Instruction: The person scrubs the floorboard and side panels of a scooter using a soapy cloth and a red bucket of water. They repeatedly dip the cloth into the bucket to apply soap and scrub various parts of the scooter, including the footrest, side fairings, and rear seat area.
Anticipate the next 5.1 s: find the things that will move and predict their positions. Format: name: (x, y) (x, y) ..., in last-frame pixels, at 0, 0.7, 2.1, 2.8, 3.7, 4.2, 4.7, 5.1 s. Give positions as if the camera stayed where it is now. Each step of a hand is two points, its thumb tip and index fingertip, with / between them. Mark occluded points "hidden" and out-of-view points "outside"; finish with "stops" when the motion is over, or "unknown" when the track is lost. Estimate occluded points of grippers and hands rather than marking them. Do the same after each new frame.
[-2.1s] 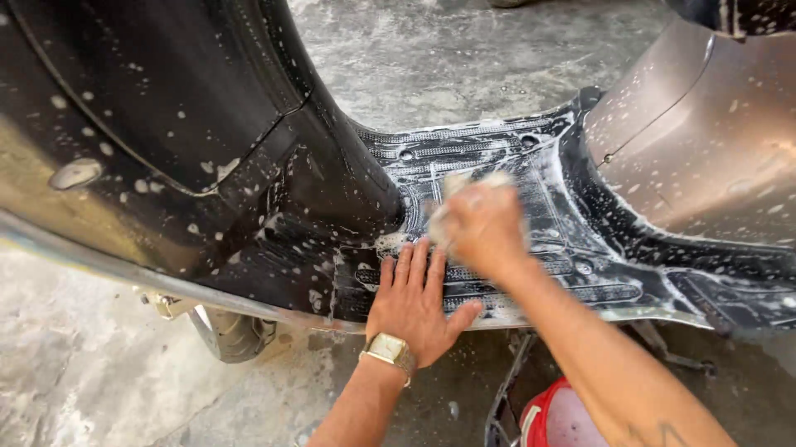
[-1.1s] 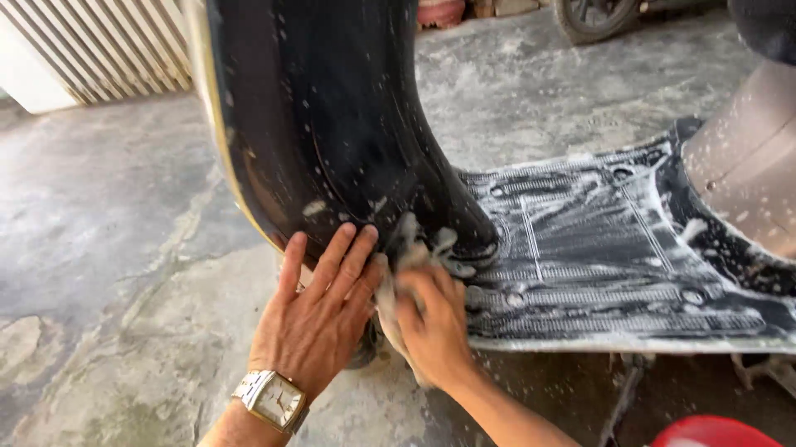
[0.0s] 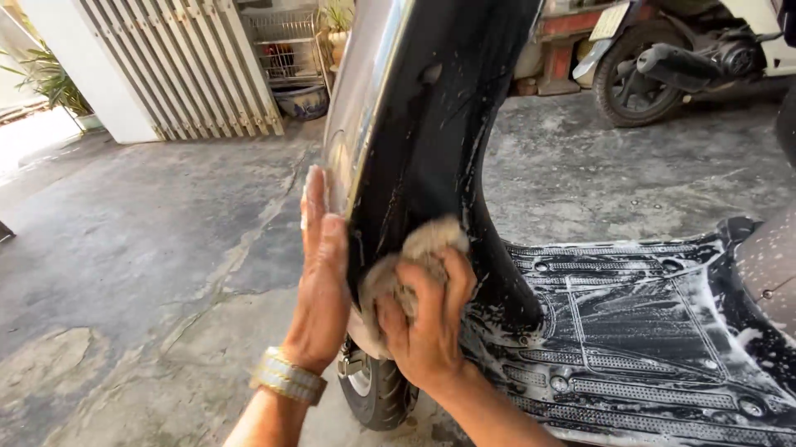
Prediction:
beige soapy cloth: (410, 273) (402, 86) (494, 74) (496, 54) (490, 271) (494, 225) (483, 231) (481, 231)
left hand: (331, 220)/(314, 170) (323, 230)/(323, 193) (455, 61)/outside (443, 72)/outside (435, 121)/(411, 106) (419, 169)/(394, 147) (407, 167)/(371, 137) (436, 169)/(393, 136)
right hand: (386, 298)/(403, 271) (427, 47)/outside (487, 59)/(538, 6) (506, 77)/(552, 31) (490, 250)/(504, 233) (492, 199)/(505, 177) (471, 225)/(500, 190) (473, 235)/(497, 197)

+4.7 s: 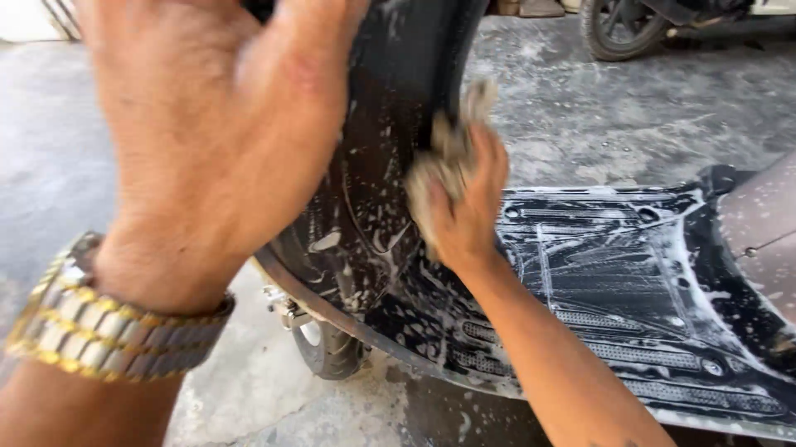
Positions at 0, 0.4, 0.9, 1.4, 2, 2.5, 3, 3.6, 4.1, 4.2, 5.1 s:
beige soapy cloth: (448, 171) (445, 171) (457, 235) (480, 313) (596, 325) (579, 292) (577, 257) (649, 255) (504, 211) (500, 212) (651, 354)
left hand: (309, 45)/outside (368, 55)/outside (323, 86)/outside (383, 325)/(277, 285) (611, 444)/(581, 368) (639, 309)/(596, 274) (616, 258)/(600, 242) (681, 255)/(672, 232) (529, 207)/(512, 199) (527, 214)/(507, 199) (701, 389)/(669, 359)
right hand: (431, 163)/(474, 115) (433, 177)/(470, 126) (459, 216)/(482, 180) (449, 332)/(470, 297) (563, 346)/(574, 297) (708, 396)/(694, 359) (703, 358)/(725, 321) (739, 359)/(750, 318) (743, 358)/(743, 324) (748, 362)/(744, 330) (771, 371)/(755, 335)

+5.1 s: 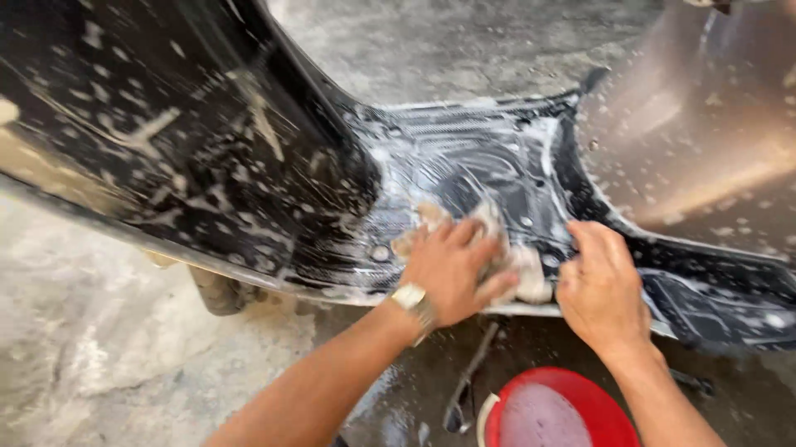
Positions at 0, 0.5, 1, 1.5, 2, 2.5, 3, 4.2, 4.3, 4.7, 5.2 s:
beige soapy cloth: (475, 252) (470, 238) (485, 241) (443, 248) (422, 274) (453, 195) (505, 243) (514, 125) (474, 124) (446, 160) (494, 221)
left hand: (510, 278)/(494, 255) (495, 253)/(486, 232) (519, 253)/(511, 238) (479, 261)/(471, 240) (461, 283)/(450, 268) (474, 190)/(466, 183) (528, 259)/(536, 233) (536, 115)/(538, 107) (505, 128)/(498, 114) (471, 171)/(456, 150) (536, 236)/(540, 210)

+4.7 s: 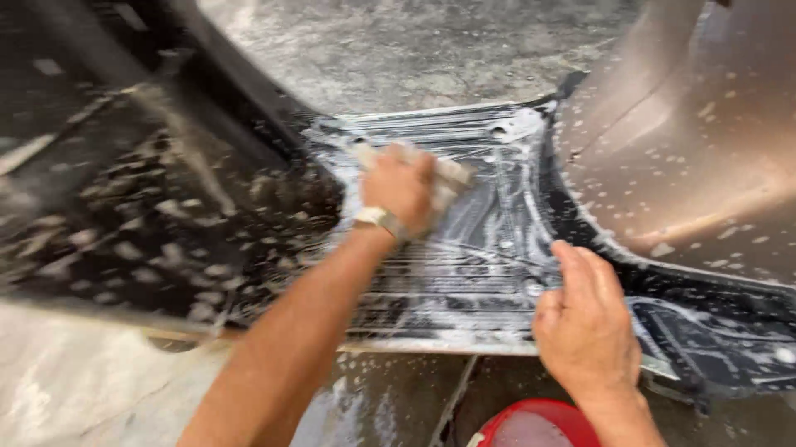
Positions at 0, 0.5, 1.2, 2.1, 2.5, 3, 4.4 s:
beige soapy cloth: (417, 180) (470, 252) (455, 265) (476, 210) (468, 207) (453, 246) (420, 196)
left hand: (444, 191)/(427, 168) (518, 270)/(521, 240) (366, 304)/(347, 269) (357, 294)/(344, 264) (355, 292)/(346, 264) (352, 289)/(342, 265) (342, 303)/(332, 283)
right hand: (563, 293)/(560, 241) (567, 295)/(560, 247) (430, 303)/(432, 274) (434, 204)/(442, 184) (413, 203)/(432, 191) (410, 268)/(424, 247) (375, 196)/(377, 189)

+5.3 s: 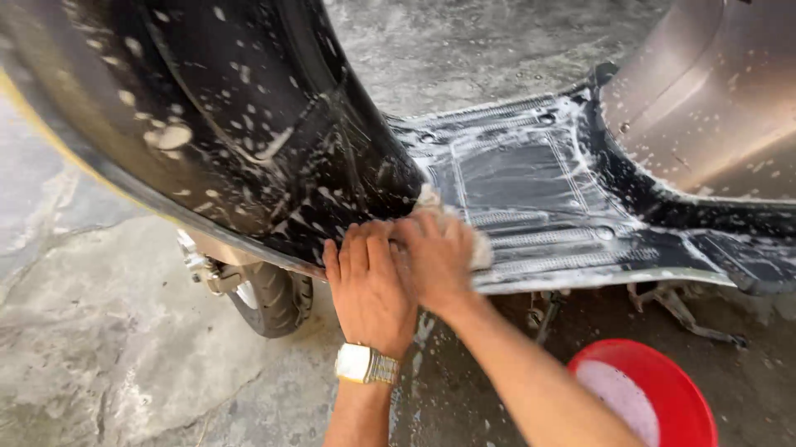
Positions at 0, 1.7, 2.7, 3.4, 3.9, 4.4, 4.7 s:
beige soapy cloth: (445, 233) (277, 52) (213, 159) (286, 177) (458, 245) (547, 204) (522, 195)
left hand: (394, 249)/(388, 226) (215, 258)/(201, 233) (184, 250)/(225, 216) (209, 248)/(228, 226) (191, 260)/(222, 242) (273, 256)/(247, 238) (355, 293)/(301, 256)
right hand: (391, 251)/(397, 235) outside (169, 187)/(195, 152) (255, 215)/(272, 198) (437, 270)/(429, 253) (503, 199)/(506, 192) (490, 189)/(493, 181)

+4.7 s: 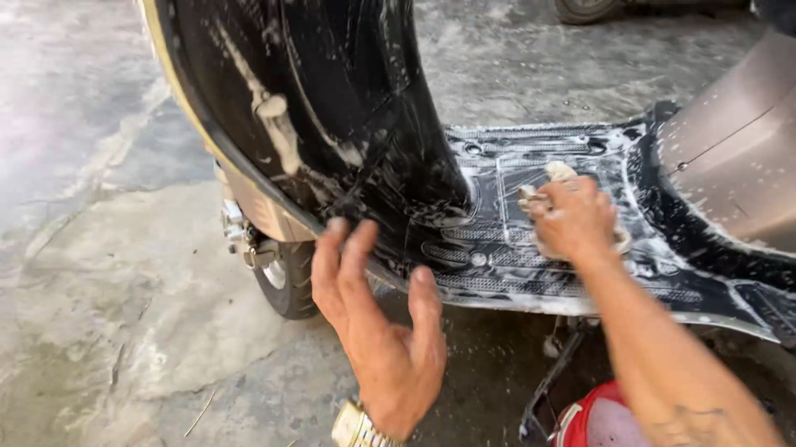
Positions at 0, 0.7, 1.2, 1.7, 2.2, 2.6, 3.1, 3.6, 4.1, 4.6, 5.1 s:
beige soapy cloth: (567, 211) (607, 247) (579, 238) (629, 252) (582, 184) (603, 211) (543, 218) (606, 250) (585, 201) (573, 184) (451, 131)
left hand: (416, 273)/(370, 229) (601, 308)/(561, 236) (603, 255)/(579, 206) (679, 283)/(648, 217) (605, 192)/(590, 178) (653, 218)/(623, 203) (564, 224)/(535, 215) (640, 271)/(613, 250) (625, 204)/(604, 198) (629, 189)/(605, 181) (475, 131)/(472, 129)
right hand: (536, 201)/(539, 194) (557, 243)/(553, 230) (674, 239)/(661, 224) (687, 255)/(673, 235) (681, 260)/(666, 233) (677, 255)/(663, 232) (669, 258)/(662, 244) (667, 251)/(659, 241) (683, 258)/(671, 241) (688, 254)/(678, 231) (692, 249)/(682, 234)

